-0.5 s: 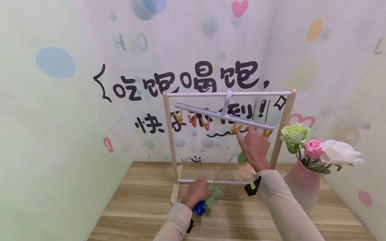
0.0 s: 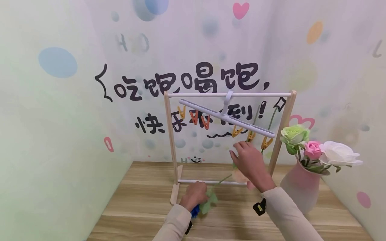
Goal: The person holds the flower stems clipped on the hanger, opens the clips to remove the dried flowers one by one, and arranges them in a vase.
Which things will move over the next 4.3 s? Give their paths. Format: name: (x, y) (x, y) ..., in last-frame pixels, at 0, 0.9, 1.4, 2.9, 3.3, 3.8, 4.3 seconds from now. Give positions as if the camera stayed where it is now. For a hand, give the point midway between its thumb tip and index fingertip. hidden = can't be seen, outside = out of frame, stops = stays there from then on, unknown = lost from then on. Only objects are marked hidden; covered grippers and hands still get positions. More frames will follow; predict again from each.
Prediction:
blue rose: (195, 210) (187, 177) (197, 164) (285, 100) (293, 94) (296, 110) (294, 134)
peach rose: (239, 175) (239, 175) (239, 175) (239, 175) (239, 175) (248, 168) (249, 171)
left hand: (203, 196) (204, 187) (212, 178) (237, 158) (242, 156) (244, 156) (244, 163)
right hand: (230, 149) (219, 193) (223, 188) (292, 135) (302, 126) (303, 143) (304, 163)

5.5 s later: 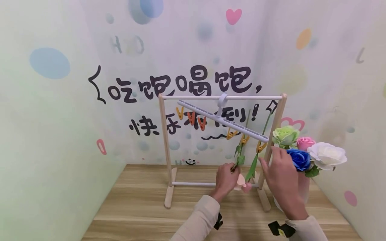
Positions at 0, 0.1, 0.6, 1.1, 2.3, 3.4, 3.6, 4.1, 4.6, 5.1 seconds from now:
peach rose: (240, 181) (240, 182) (241, 181) (242, 185) (221, 197) (181, 180) (181, 180) (184, 177) (187, 177) (205, 158)
left hand: (237, 171) (237, 171) (237, 172) (239, 174) (221, 185) (191, 184) (191, 184) (194, 183) (198, 182) (201, 165)
right hand: (265, 154) (257, 152) (242, 143) (243, 140) (248, 137) (215, 183) (214, 184) (216, 188) (218, 190) (233, 180)

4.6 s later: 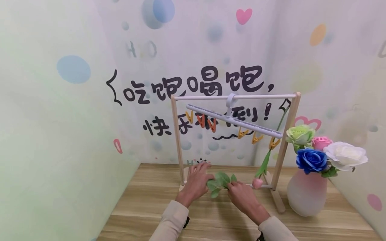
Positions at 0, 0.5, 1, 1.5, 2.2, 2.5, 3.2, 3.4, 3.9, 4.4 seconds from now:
peach rose: (198, 175) (216, 158) (260, 120) (287, 102) (295, 112) (297, 119) (295, 140) (296, 142) (294, 145) (294, 145)
pink tulip: (259, 180) (259, 180) (259, 180) (259, 180) (259, 180) (256, 174) (253, 178) (252, 179) (250, 179) (250, 182)
left hand: (209, 181) (212, 164) (228, 163) (246, 161) (260, 164) (264, 171) (263, 178) stops
right hand: (229, 189) (245, 179) (280, 153) (305, 137) (310, 147) (310, 153) (309, 169) (311, 167) (305, 159) (272, 149)

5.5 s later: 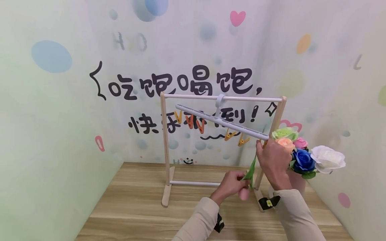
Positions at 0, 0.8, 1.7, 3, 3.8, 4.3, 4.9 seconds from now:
pink tulip: (245, 190) (220, 197) (194, 176) (207, 150) (283, 113) (328, 97) (320, 114)
left hand: (248, 183) (223, 192) (195, 177) (180, 159) (168, 156) stops
right hand: (261, 146) (258, 149) (221, 180) (235, 173) (289, 153) (313, 138) (305, 151)

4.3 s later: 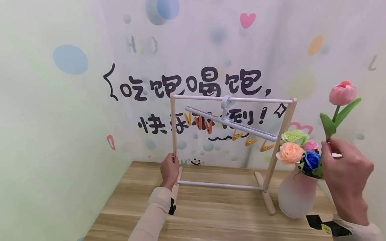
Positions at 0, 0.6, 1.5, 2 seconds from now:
pink tulip: (341, 98) (332, 116) (313, 153) (314, 156)
right hand: (324, 140) (316, 153) (310, 173) (312, 175)

